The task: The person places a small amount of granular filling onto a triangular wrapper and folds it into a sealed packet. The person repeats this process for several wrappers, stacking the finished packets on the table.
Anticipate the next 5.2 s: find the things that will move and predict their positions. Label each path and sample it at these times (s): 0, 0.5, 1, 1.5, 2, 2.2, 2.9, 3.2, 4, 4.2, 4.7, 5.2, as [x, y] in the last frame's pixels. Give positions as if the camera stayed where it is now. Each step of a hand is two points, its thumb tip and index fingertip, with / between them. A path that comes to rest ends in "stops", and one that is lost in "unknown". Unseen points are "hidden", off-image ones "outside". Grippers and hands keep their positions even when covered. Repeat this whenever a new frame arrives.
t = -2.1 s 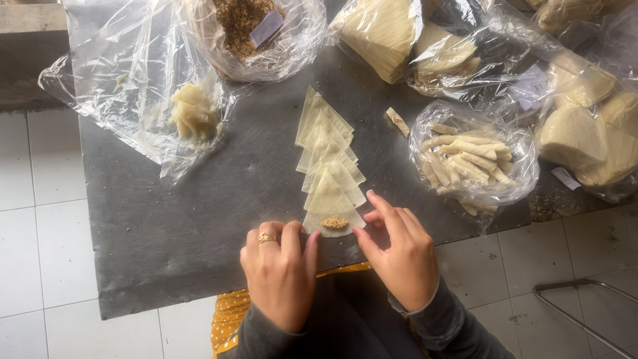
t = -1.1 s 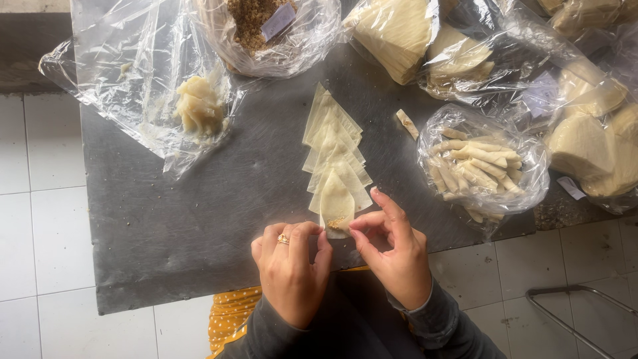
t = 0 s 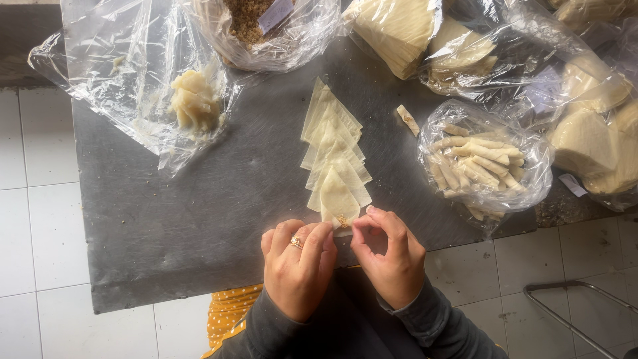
triangular pastry wrapper: [339, 205] [336, 205] [335, 205] [335, 201] [333, 201] [334, 200] [332, 202] [333, 199] [331, 203] [331, 203] [331, 191] [331, 198]
left hand: [328, 235]/[327, 223] [327, 235]/[328, 223] [328, 243]/[330, 231] [324, 242]/[334, 231] [318, 238]/[329, 223] [328, 243]/[333, 227] [328, 225]/[326, 228] [329, 222]/[325, 225] [317, 228]/[329, 219] [325, 224]/[325, 225] [322, 219]/[324, 220] [322, 225]/[329, 216]
right hand: [354, 226]/[373, 208] [348, 229]/[370, 207] [343, 236]/[346, 211] [345, 242]/[333, 207] [344, 235]/[333, 209] [340, 232]/[337, 199] [345, 227]/[334, 162] [344, 232]/[325, 205] [344, 230]/[338, 168] [344, 226]/[338, 175] [341, 222]/[332, 193] [341, 222]/[336, 158]

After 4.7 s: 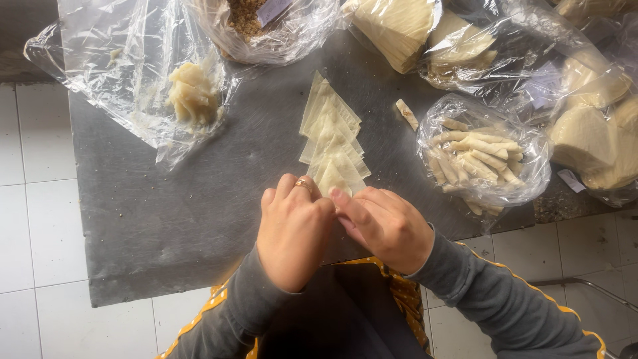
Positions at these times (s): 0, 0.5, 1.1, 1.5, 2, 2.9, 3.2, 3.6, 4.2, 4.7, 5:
triangular pastry wrapper: [334, 184] [334, 192] [336, 188] [333, 189] [334, 185] [333, 184] [331, 182] [333, 181] [336, 176] [329, 173] [334, 171]
left hand: [324, 214]/[326, 215] [324, 219]/[331, 210] [324, 210]/[325, 211] [328, 213]/[329, 209] [325, 207]/[324, 212] [323, 207]/[328, 206] [326, 201]/[325, 205] [326, 202]/[333, 201] [324, 195]/[323, 203] [319, 195]/[324, 195] [323, 190]/[324, 194]
right hand: [343, 216]/[335, 187] [344, 216]/[339, 152] [345, 216]/[341, 197] [345, 211]/[332, 169] [347, 205]/[339, 167] [345, 198]/[327, 124] [344, 208]/[332, 164] [342, 201]/[334, 136] [343, 199]/[346, 158] [340, 192]/[327, 121] [344, 195]/[341, 145]

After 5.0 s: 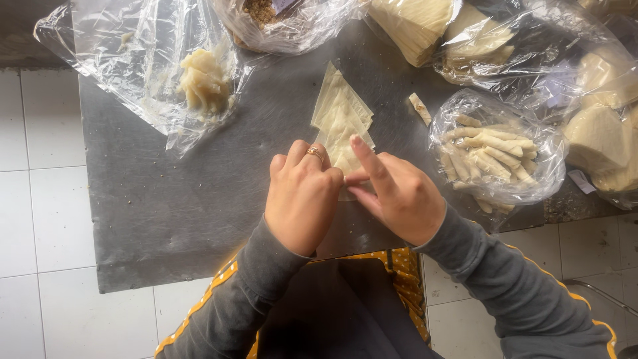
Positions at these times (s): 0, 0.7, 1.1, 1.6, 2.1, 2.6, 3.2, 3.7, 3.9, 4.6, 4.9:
triangular pastry wrapper: [344, 165] [340, 164] [342, 163] [342, 162] [343, 161] [346, 163] [332, 158] [335, 151] [349, 132] [544, 140] [509, 144]
left hand: [332, 183]/[332, 188] [327, 181]/[330, 185] [329, 180]/[333, 184] [329, 177]/[336, 180] [329, 175]/[335, 176] [328, 170]/[330, 174] [326, 178]/[317, 149] [329, 179]/[315, 154] [328, 179]/[314, 155] [326, 166]/[310, 155] [325, 167]/[310, 158]
right hand: [353, 189]/[354, 136] [349, 180]/[343, 113] [349, 181]/[356, 135] [351, 177]/[350, 104] [349, 176]/[356, 127] [356, 172]/[371, 105] [344, 174]/[354, 133] [352, 156]/[382, 100] [363, 141]/[416, 67] [549, 154]/[635, 103] [523, 148]/[577, 102]

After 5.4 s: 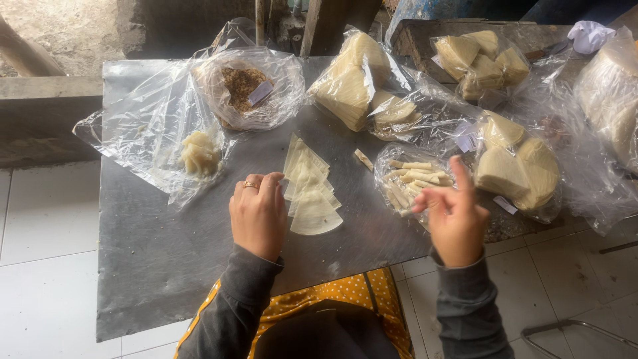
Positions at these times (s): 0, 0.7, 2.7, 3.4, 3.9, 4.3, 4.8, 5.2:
triangular pastry wrapper: [315, 214] [315, 214] [323, 225] stops
folded white paper scoop: [260, 93] [260, 93] [255, 100] [247, 101] [254, 91] [277, 116] [319, 191] [319, 200]
left hand: [278, 190]/[280, 179] [281, 234]/[295, 220] unknown
right hand: [425, 187]/[452, 157] [339, 230]/[343, 198] [274, 99]/[248, 71] [261, 81]/[218, 61] [273, 91]/[258, 55] [291, 111]/[291, 74] [332, 192]/[326, 176] [329, 215]/[316, 216]

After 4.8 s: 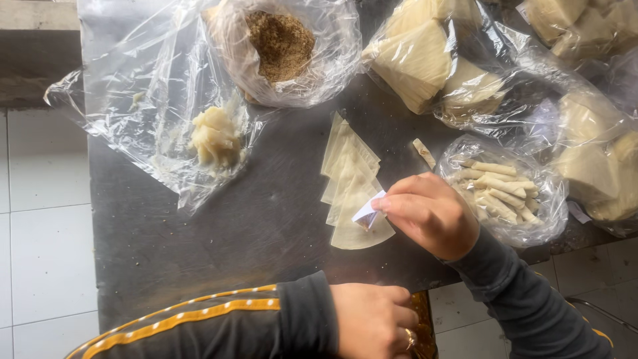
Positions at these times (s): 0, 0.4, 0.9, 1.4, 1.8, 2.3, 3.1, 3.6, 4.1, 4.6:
folded white paper scoop: [369, 209] [368, 221] [391, 216] [413, 202] stops
left hand: outside/[386, 347] [340, 241]/[329, 228] [331, 220]/[321, 208] [348, 250]/[351, 227] [341, 246]/[356, 236] [345, 257]/[351, 220] [349, 248]/[352, 228] [352, 250]/[357, 233] [346, 248]/[343, 235] [337, 245]/[350, 240]
right hand: [384, 209]/[386, 199] [380, 243]/[367, 249] [403, 232]/[396, 232] [392, 237]/[392, 199] [379, 236]/[367, 203] [367, 248]/[373, 196] [366, 242]/[370, 198] [364, 246]/[371, 200] [360, 252]/[364, 204] [366, 242]/[371, 203]

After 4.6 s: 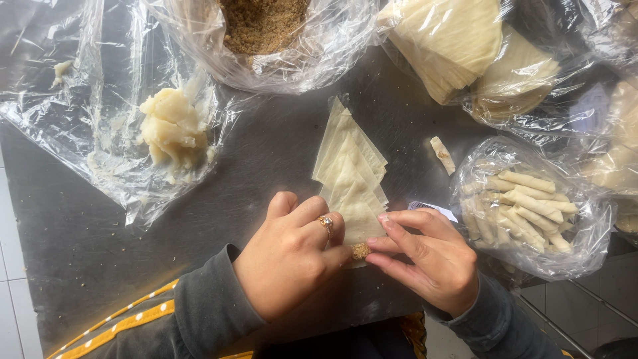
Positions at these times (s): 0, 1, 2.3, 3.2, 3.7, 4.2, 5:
triangular pastry wrapper: [359, 227] [345, 235] [355, 218] [356, 215] [356, 215] [354, 212] [354, 207]
left hand: [334, 263]/[350, 257] [301, 247]/[298, 238] [353, 266]/[348, 265] [358, 266]/[364, 253] [356, 268]/[364, 254] [341, 267]/[349, 259] [349, 263]/[355, 254]
right hand: [370, 257]/[382, 216] [368, 265]/[371, 226] [373, 257]/[412, 225] [377, 248]/[392, 227] [376, 253]/[389, 230] [372, 266]/[373, 228] [369, 260]/[359, 230]

